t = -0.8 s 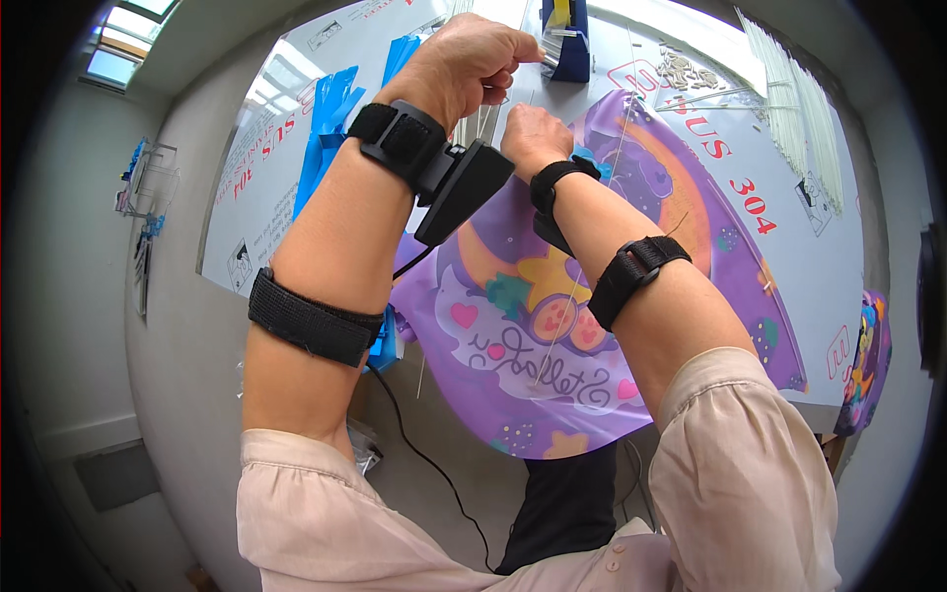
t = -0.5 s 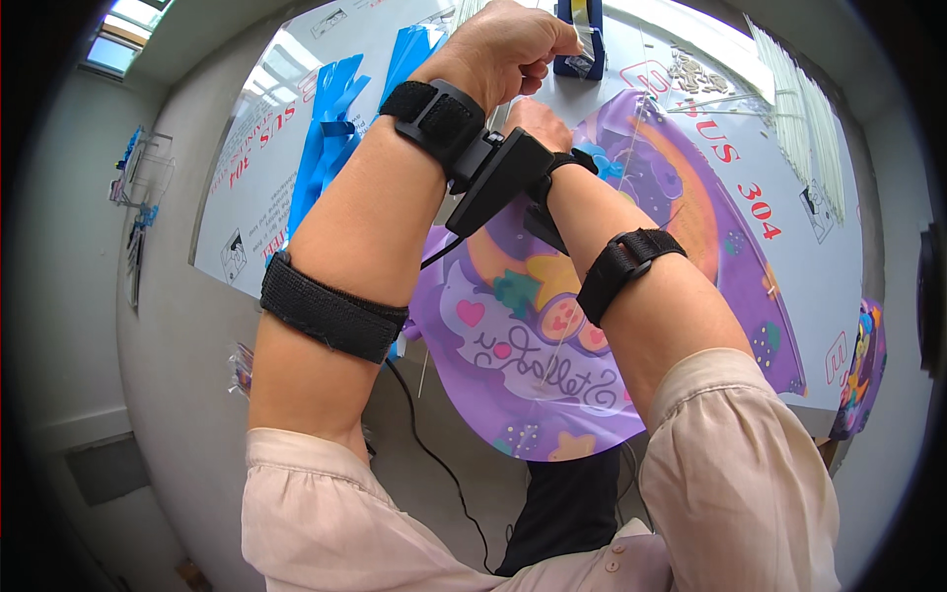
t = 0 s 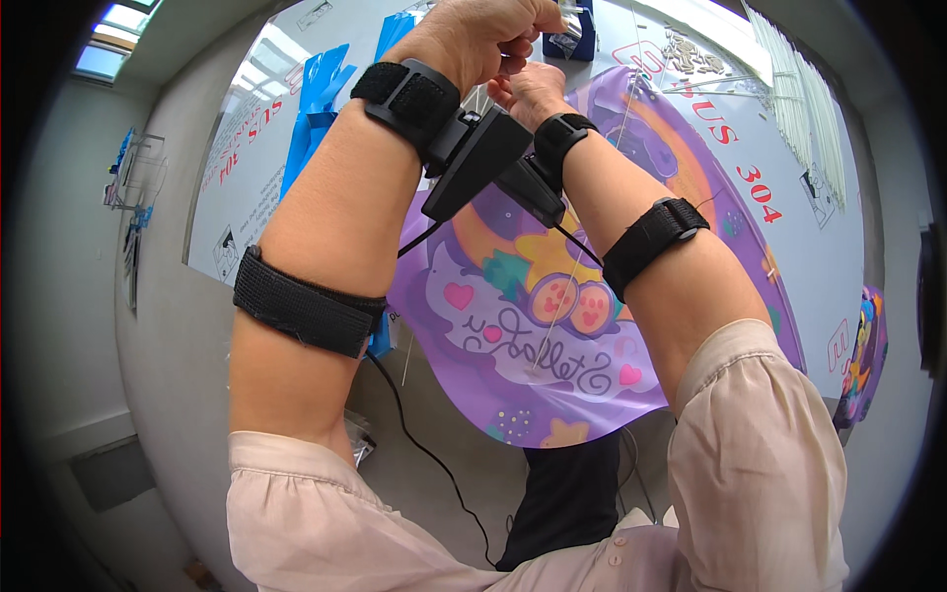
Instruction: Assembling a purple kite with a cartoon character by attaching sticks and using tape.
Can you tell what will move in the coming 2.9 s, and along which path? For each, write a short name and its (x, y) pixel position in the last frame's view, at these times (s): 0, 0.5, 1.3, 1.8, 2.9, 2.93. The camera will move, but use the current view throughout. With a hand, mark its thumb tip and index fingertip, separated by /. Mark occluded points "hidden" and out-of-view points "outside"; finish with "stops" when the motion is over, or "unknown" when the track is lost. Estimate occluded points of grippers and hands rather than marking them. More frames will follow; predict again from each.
thin white kite stick: hidden (530, 221) (553, 215) (529, 226) (543, 201) (544, 200)
piece of clear tape: (570, 25) (563, 25) (554, 103) (527, 269) (521, 328) (521, 327)
left hand: (555, 19)/(548, 22) (545, 22)/(541, 29) (552, 106)/(542, 116) (517, 258)/(515, 273) (508, 322)/(517, 321) (508, 322)/(517, 318)
right hand: (495, 61)/(499, 61) (534, 112)/(535, 122) (561, 102)/(557, 102) (537, 89)/(536, 108) (553, 94)/(555, 98) (553, 92)/(555, 97)

